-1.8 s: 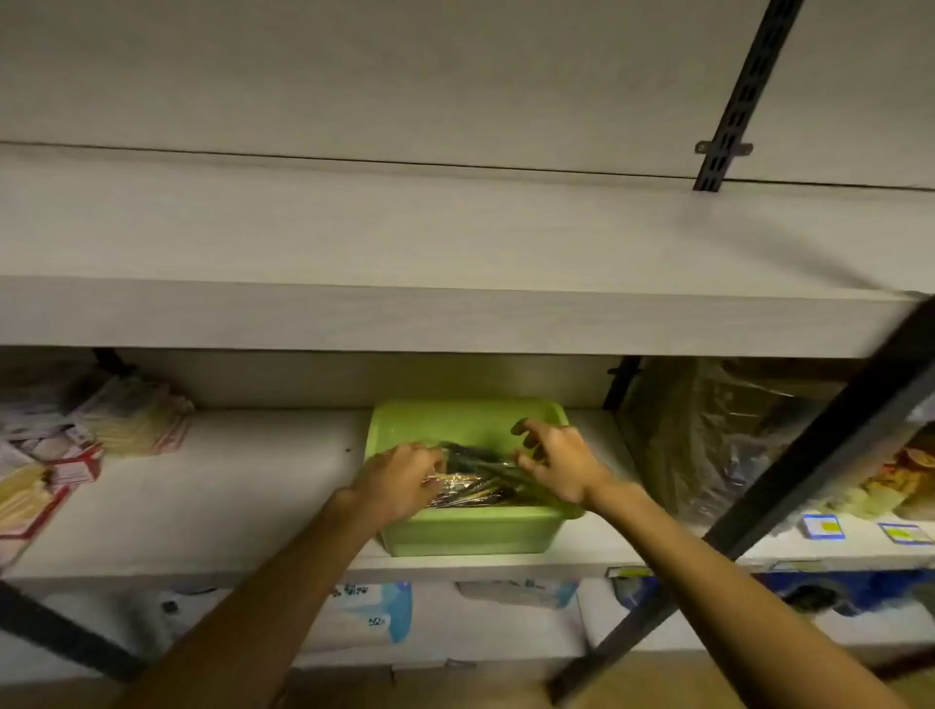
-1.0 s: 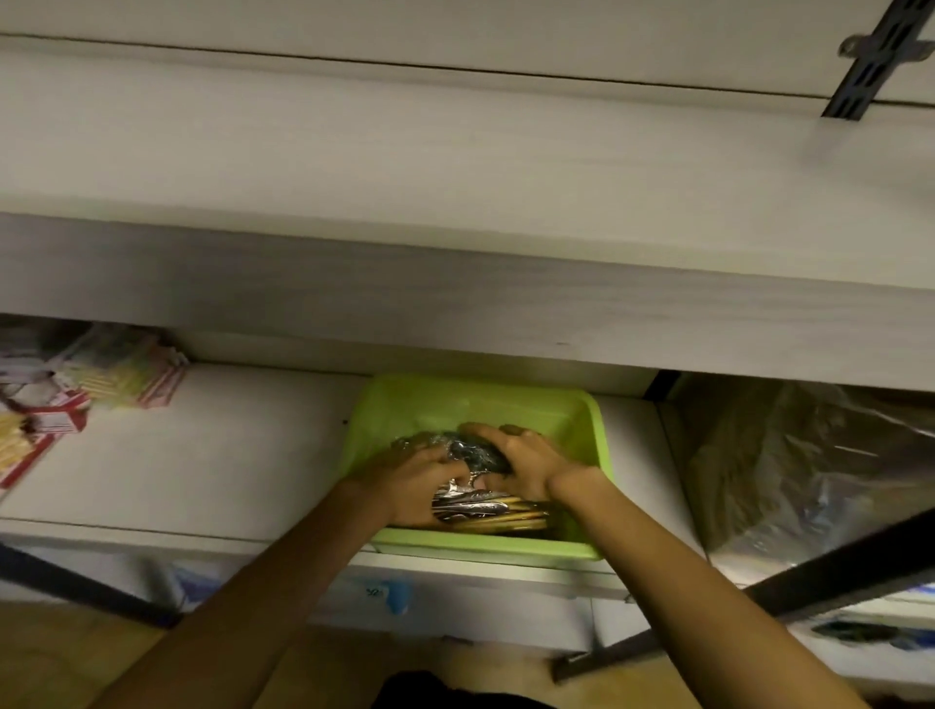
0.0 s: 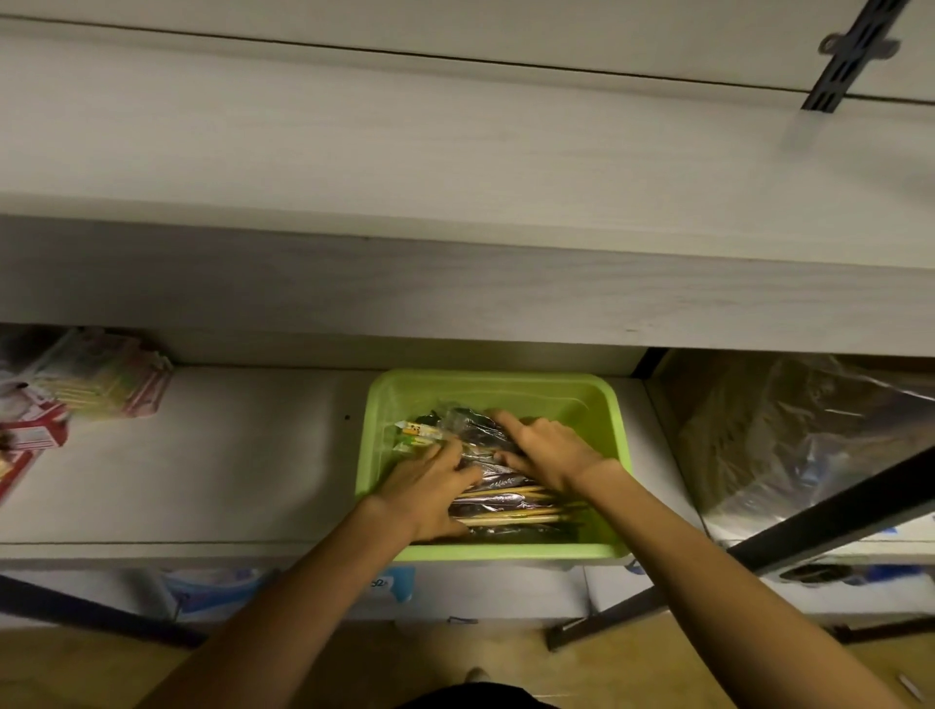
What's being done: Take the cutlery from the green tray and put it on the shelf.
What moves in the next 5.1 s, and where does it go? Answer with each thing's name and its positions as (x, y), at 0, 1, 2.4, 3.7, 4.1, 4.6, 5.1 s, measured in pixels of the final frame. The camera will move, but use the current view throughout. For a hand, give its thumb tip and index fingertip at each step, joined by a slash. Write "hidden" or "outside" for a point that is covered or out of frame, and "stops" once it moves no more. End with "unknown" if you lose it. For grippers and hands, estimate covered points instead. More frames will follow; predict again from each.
bundle of plastic-wrapped spoons: (473, 436) (481, 433) (498, 397) (664, 486) outside outside hidden
bunch of chopsticks and metal spoons: (489, 509) (493, 502) (487, 461) (515, 504) (711, 587) outside outside
left hand: (471, 521)/(483, 470) (479, 504)/(494, 465) (486, 468)/(491, 432) (450, 497)/(512, 475) (651, 548)/(717, 546) outside outside
right hand: (493, 449)/(490, 413) (506, 466)/(483, 413) (519, 437)/(500, 376) (667, 549)/(661, 440) outside outside unknown

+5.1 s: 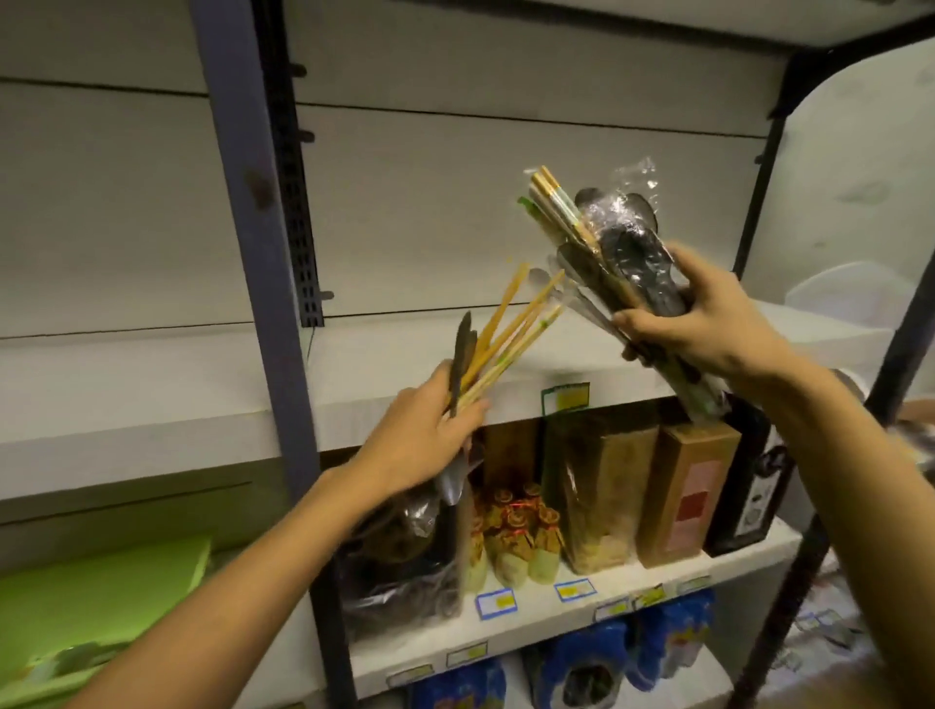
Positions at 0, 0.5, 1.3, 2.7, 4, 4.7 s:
bundle of plastic-wrapped spoons: (631, 278) (558, 265) (493, 327) (504, 326) (497, 323) (503, 305)
bunch of chopsticks and metal spoons: (470, 377) (440, 309) (419, 334) (402, 340) (374, 355) (373, 341)
left hand: (488, 396)/(487, 379) (467, 296)/(465, 306) (437, 320)/(431, 336) (395, 292)/(408, 305) (368, 331)/(377, 325) (361, 320)/(380, 324)
right hand: (620, 323)/(620, 253) (543, 289)/(548, 253) (471, 313)/(478, 301) (486, 336)/(497, 307) (491, 341)/(490, 304) (485, 312)/(500, 287)

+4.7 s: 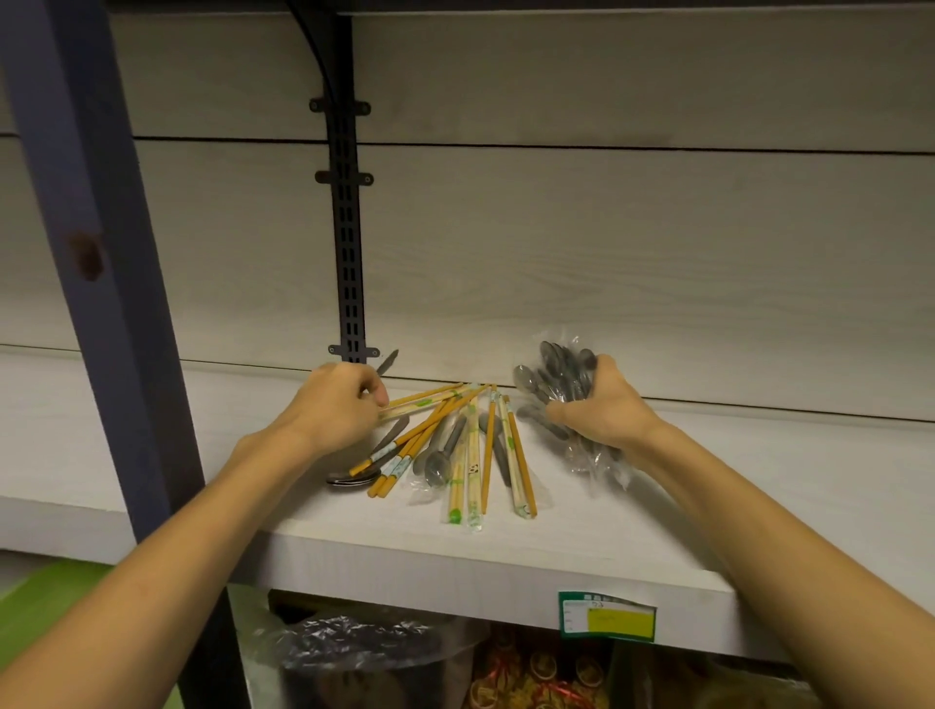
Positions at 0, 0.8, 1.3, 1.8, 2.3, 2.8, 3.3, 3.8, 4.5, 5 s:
bundle of plastic-wrapped spoons: (570, 402) (516, 408) (521, 417) (521, 421) (568, 405) (551, 407) (590, 389) (580, 377) (560, 410) (606, 415)
bunch of chopsticks and metal spoons: (373, 427) (367, 441) (382, 435) (376, 438) (375, 425) (417, 431) (425, 424) (423, 423) (415, 435) (383, 369)
left hand: (362, 397)/(387, 405) (380, 439)/(379, 436) (415, 422)/(420, 428) (411, 453)/(400, 449) (399, 418)/(388, 420) (473, 437)/(440, 426) (451, 428)/(447, 401) (433, 418)/(442, 406) (435, 453)/(432, 420) (414, 378)/(398, 350)
right hand: (536, 410)/(572, 375) (512, 449)/(520, 385) (501, 460)/(531, 387) (526, 458)/(527, 381) (551, 432)/(560, 362) (543, 440)/(545, 373) (556, 418)/(572, 367) (535, 407)/(543, 359) (532, 446)/(528, 406) (568, 431)/(607, 382)

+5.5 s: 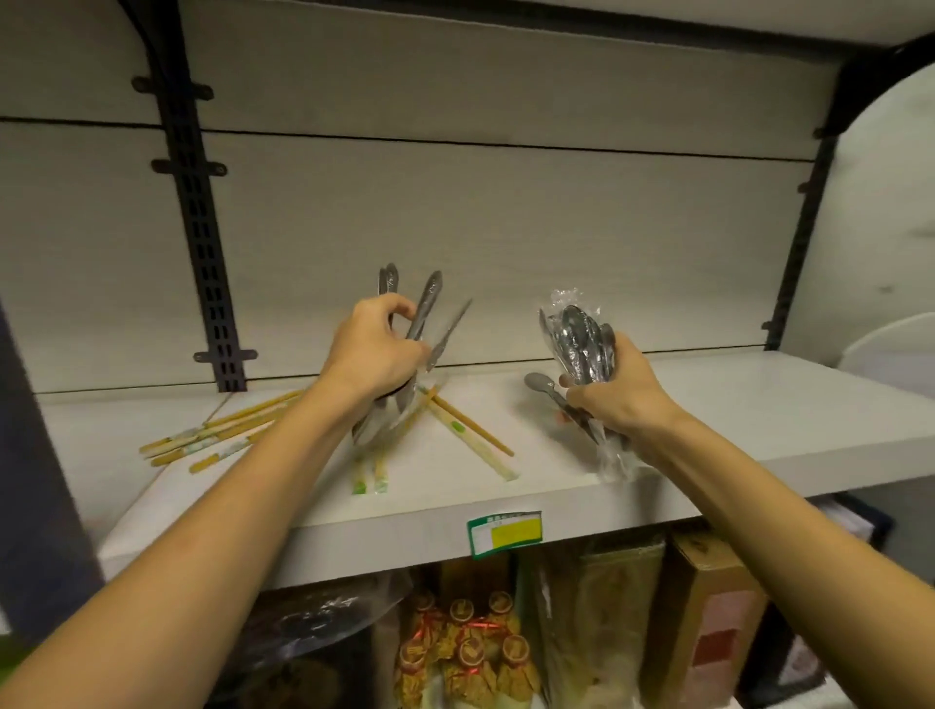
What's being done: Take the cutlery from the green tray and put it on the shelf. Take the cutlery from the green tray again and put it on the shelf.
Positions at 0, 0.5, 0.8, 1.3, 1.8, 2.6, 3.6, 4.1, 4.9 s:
bundle of plastic-wrapped spoons: (589, 373) (879, 341) (855, 344) (810, 366) (820, 351) hidden hidden hidden hidden
bunch of chopsticks and metal spoons: (403, 354) (705, 356) (745, 370) (718, 374) (701, 386) hidden hidden hidden hidden
left hand: (430, 350)/(426, 320) (710, 356)/(699, 333) (742, 368)/(733, 357) (723, 357)/(693, 331) (640, 374)/(623, 343) outside outside outside outside
right hand: (558, 393)/(582, 346) (851, 372)/(842, 343) (824, 370)/(807, 347) (763, 349)/(754, 321) (692, 360)/(677, 313) outside outside outside outside

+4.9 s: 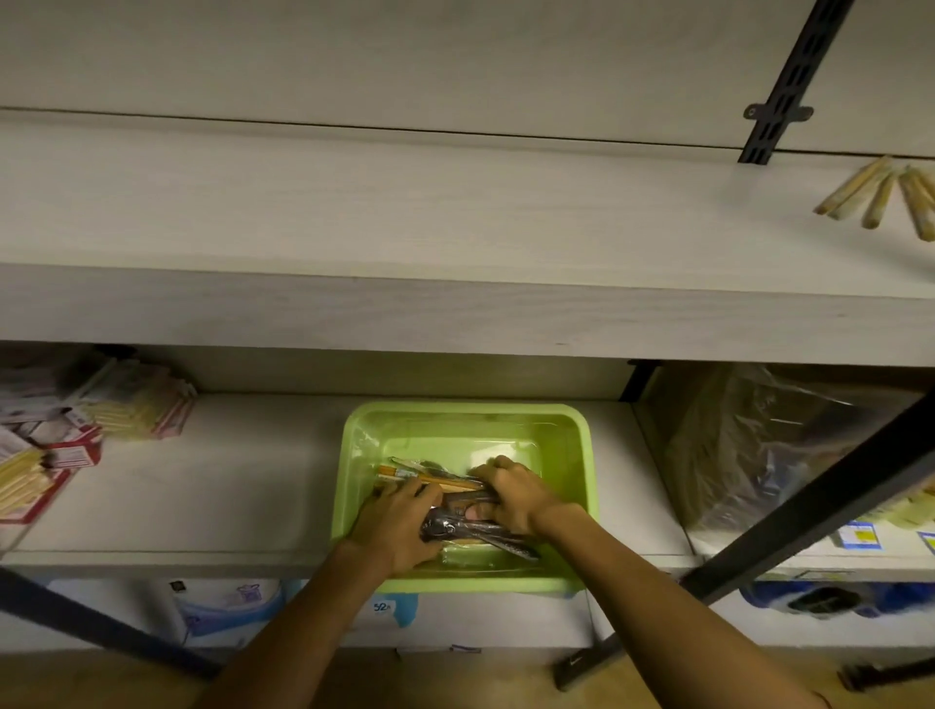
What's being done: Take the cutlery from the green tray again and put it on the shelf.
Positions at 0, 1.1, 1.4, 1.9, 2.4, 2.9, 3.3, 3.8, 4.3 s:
bunch of wrapped spoons and chopsticks: (453, 484) (450, 461) (448, 456) (451, 454) (462, 434) (507, 402) (511, 414) (497, 406) (475, 417)
small bunch of chopsticks and metal cutlery: (465, 528) (457, 517) (454, 518) (451, 521) (458, 491) (450, 434) (428, 423) stops
left hand: (443, 543)/(439, 501) (440, 534)/(444, 500) (436, 538)/(449, 494) (438, 531)/(439, 497) (435, 474)/(456, 452) (405, 433)/(425, 414) (358, 431)/(377, 410) (357, 427)/(369, 414) (392, 431)/(400, 431)
right hand: (469, 512)/(471, 473) (480, 484)/(478, 466) (487, 488)/(478, 458) (486, 484)/(477, 456) (490, 453)/(480, 432) (523, 432)/(524, 398) (516, 450)/(524, 421) (499, 439)/(506, 412) (453, 466)/(475, 417)

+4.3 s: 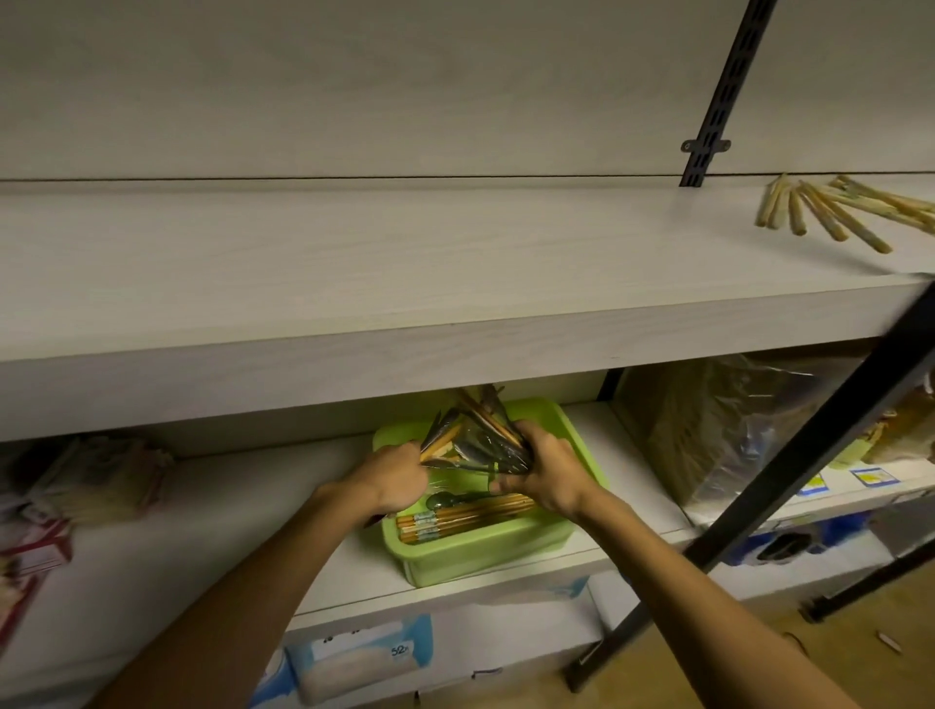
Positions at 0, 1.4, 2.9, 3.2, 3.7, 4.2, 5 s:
bunch of wrapped spoons and chopsticks: (500, 436) (772, 546) outside outside outside outside outside
small bunch of chopsticks and metal cutlery: (435, 446) (593, 494) outside outside outside outside outside
left hand: (422, 463)/(425, 462) (559, 502)/(558, 483) outside outside outside outside/(925, 184) outside/(930, 158)
right hand: (489, 486)/(497, 436) (792, 620)/(788, 587) outside outside outside outside outside

